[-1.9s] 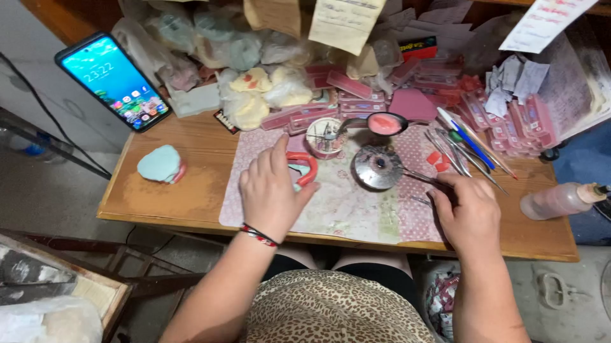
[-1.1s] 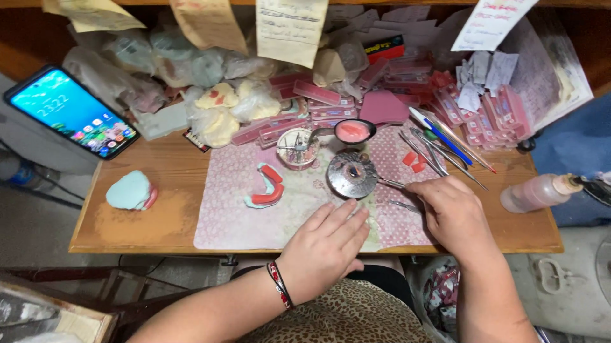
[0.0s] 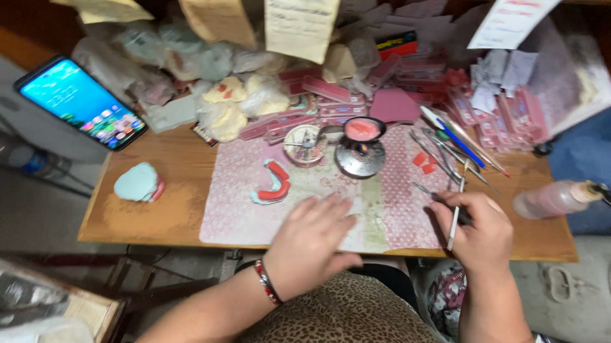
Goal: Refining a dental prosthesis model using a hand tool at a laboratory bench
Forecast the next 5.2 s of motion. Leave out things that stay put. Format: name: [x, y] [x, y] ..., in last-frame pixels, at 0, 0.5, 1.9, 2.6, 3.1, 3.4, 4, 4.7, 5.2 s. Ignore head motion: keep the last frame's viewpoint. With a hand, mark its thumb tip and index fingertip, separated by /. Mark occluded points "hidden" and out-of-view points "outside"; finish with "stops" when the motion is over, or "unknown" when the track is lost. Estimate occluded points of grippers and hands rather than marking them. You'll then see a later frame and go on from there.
blue dental cast with red horseshoe wax rim: [274, 184] [274, 182] [331, 218] [329, 197] [321, 172] [328, 179] [334, 184] [334, 189] [335, 193]
slim metal wax spatula: [456, 212] [382, 217] [373, 205] [429, 152] [421, 152] [417, 153] stops
left hand: [359, 256]/[350, 217] [283, 203]/[261, 149] [346, 236]/[339, 201] [339, 213]/[338, 182] [330, 189]/[328, 157] [331, 196]/[332, 165] [338, 199]/[337, 169] [333, 202]/[336, 175] [331, 197]/[337, 182]
right hand: [431, 205]/[446, 203] [364, 215]/[362, 207] [346, 223]/[366, 194] [420, 146]/[412, 146] [424, 146]/[410, 145] [422, 148]/[408, 146] stops

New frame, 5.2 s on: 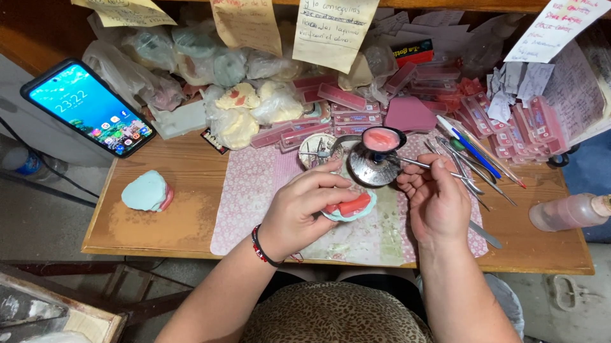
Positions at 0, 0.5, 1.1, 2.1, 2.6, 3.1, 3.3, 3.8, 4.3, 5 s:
left hand: [350, 211]/[357, 196] [349, 209]/[357, 208] [349, 209]/[351, 186] stops

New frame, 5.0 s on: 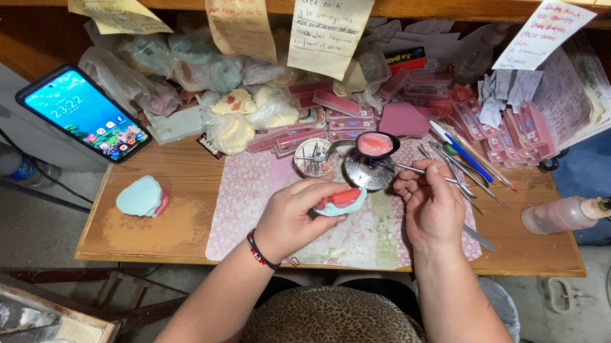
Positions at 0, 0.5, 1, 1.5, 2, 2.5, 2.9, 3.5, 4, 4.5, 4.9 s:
slim metal wax spatula: [424, 171] [425, 167] [427, 169] [427, 168] [425, 167] [397, 200] [409, 202] [405, 198] [418, 196] [418, 195] [393, 201]
left hand: [344, 215]/[346, 189] [344, 216]/[346, 190] [344, 216]/[346, 189] [344, 215]/[345, 189] [343, 216]/[345, 189] [347, 222]/[349, 189] [345, 224]/[348, 191] stops
right hand: [433, 169]/[417, 164] [439, 168]/[425, 162] [435, 166]/[422, 160] [435, 166]/[421, 160] [441, 169]/[425, 162] [407, 201]/[393, 196] [414, 203]/[405, 198] [414, 195]/[404, 191] [422, 196]/[414, 190] [421, 196]/[412, 189] [404, 203]/[390, 197]

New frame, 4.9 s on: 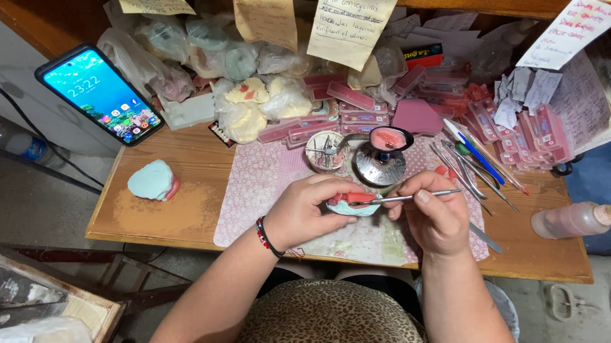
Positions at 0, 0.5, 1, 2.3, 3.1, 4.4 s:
slim metal wax spatula: [407, 197] [441, 185] [446, 162] [410, 201] [431, 198] [445, 163]
left hand: [356, 221]/[362, 190] [354, 215]/[360, 183] [348, 209]/[352, 179] [352, 207]/[356, 185] [352, 210]/[356, 186] [349, 207]/[349, 185]
right hand: [418, 199]/[404, 193] [452, 184]/[438, 179] [459, 159]/[444, 154] [419, 201]/[406, 196] [437, 200]/[428, 192] [461, 164]/[447, 159]

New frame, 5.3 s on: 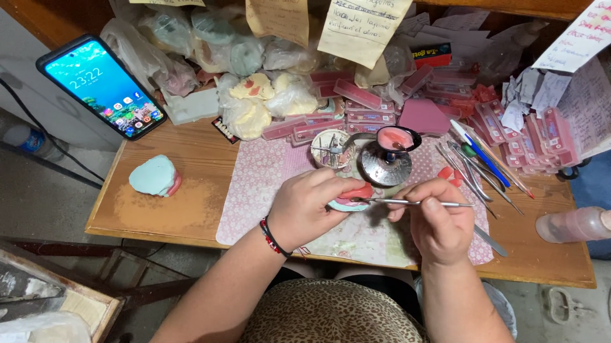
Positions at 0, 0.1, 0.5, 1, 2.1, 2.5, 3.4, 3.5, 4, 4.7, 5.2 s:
slim metal wax spatula: [412, 202] [413, 204] [417, 200] [453, 164] [405, 208] [446, 187] [414, 202] [409, 205] [397, 215] stops
right hand: [427, 201]/[410, 198] [425, 204]/[410, 199] [429, 201]/[416, 195] [465, 161]/[451, 157] [411, 211]/[401, 205] [460, 184]/[441, 179] [428, 202]/[408, 200] [420, 207]/[401, 202] [404, 221]/[389, 213] [404, 227]/[387, 217] [408, 223]/[388, 215]

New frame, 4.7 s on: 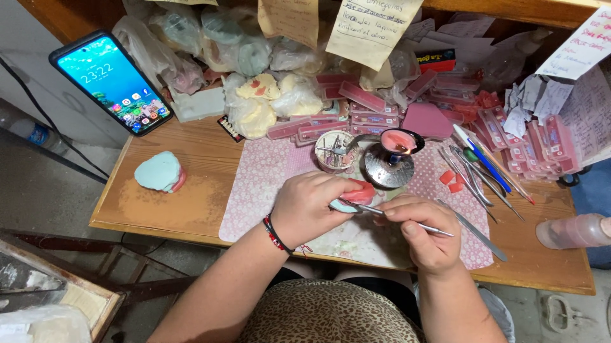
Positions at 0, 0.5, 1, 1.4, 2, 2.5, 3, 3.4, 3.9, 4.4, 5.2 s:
blue dental cast with red horseshoe wax rim: [352, 196] [352, 196] [352, 194] [354, 196] [361, 212] [363, 198] [361, 188] [358, 183] stops
slim metal wax spatula: [397, 217] [401, 216] [419, 203] [453, 199] [407, 200] [413, 197] [454, 181] [457, 172] [454, 170] [429, 184] [458, 167]
left hand: [357, 208]/[360, 188] [359, 208]/[361, 188] [358, 206]/[361, 187] [363, 212]/[365, 188] [368, 236]/[373, 190] [359, 225]/[366, 159] [354, 213]/[355, 157] [354, 207]/[358, 154] [354, 205]/[359, 157] [348, 204]/[362, 161] [348, 203]/[359, 153]
right hand: [406, 226]/[389, 217] [411, 223]/[391, 215] [436, 204]/[418, 201] [468, 198]/[440, 190] [371, 224]/[385, 202] [379, 215]/[382, 210] [464, 193]/[457, 165] [465, 170]/[454, 165] [464, 165]/[450, 161] [455, 181]/[434, 177] [475, 165]/[455, 160]

